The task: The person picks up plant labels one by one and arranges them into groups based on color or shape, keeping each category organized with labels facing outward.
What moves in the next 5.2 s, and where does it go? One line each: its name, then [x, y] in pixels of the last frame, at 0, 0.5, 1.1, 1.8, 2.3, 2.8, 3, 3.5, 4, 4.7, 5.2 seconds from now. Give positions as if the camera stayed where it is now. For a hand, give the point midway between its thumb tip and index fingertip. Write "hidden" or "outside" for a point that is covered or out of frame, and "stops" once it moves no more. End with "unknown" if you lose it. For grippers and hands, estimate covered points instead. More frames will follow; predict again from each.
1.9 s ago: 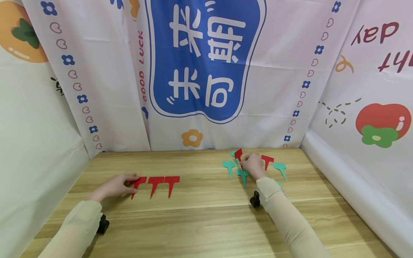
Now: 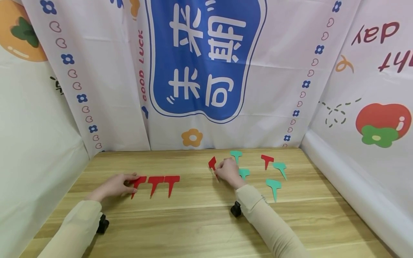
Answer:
red T-shaped plant label: [212, 164] [207, 167] [203, 170] [198, 172] [193, 174] [191, 175] [190, 176] [188, 177] stops
right hand: [212, 173] [207, 176] [202, 179] [197, 182] [192, 185] [189, 185] [188, 185] [186, 185] [185, 185] [185, 185] [187, 179]

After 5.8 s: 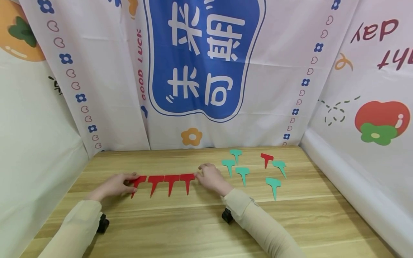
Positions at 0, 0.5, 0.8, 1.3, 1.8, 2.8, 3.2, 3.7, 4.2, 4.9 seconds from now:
right hand: [191, 171] [201, 166] [207, 164] [217, 161] [225, 158] [240, 156] [245, 155] [254, 156] [259, 158] [262, 163]

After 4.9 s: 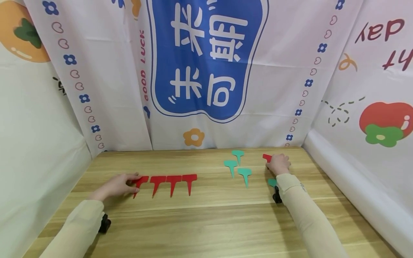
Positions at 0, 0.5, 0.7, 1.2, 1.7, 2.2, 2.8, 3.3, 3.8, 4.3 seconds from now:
red T-shaped plant label: [268, 158] [267, 157] [266, 157] [267, 156] [267, 154] [265, 154] [266, 154] [266, 154] [260, 155] [253, 155]
right hand: [264, 164] [267, 163] [267, 163] [266, 162] [265, 163] [264, 164] [265, 161] [264, 161] [258, 162] [250, 164]

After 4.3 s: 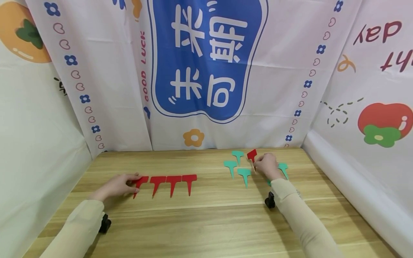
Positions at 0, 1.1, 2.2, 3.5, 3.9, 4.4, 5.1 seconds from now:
red T-shaped plant label: [252, 156] [235, 160] [218, 168] [208, 173] [206, 175] stops
right hand: [249, 164] [234, 171] [219, 177] [209, 184] [207, 185] stops

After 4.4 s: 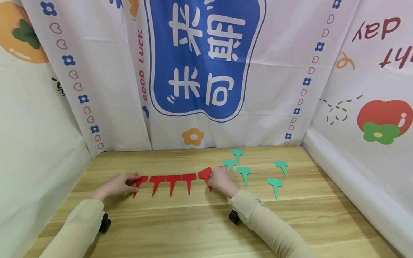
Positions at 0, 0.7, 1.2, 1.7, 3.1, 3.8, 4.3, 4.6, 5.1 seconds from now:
right hand: [206, 182] [204, 183] [203, 184] [203, 183] [214, 173] [229, 173] [240, 174] [245, 174] [255, 175]

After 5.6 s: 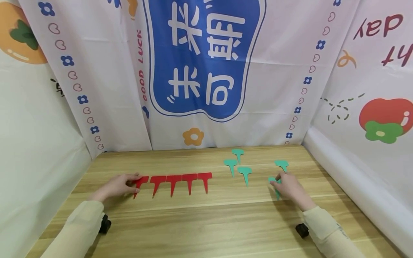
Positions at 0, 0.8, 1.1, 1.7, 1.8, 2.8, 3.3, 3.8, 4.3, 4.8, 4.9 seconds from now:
green T-shaped plant label: [274, 182] [276, 182] [275, 182] [275, 182] [275, 182] [274, 180] [272, 178] [270, 177] [268, 176] [262, 176] [260, 176]
right hand: [268, 181] [274, 189] [273, 189] [273, 189] [273, 189] [274, 189] [271, 189] [270, 187] [266, 185] [259, 184] [257, 184]

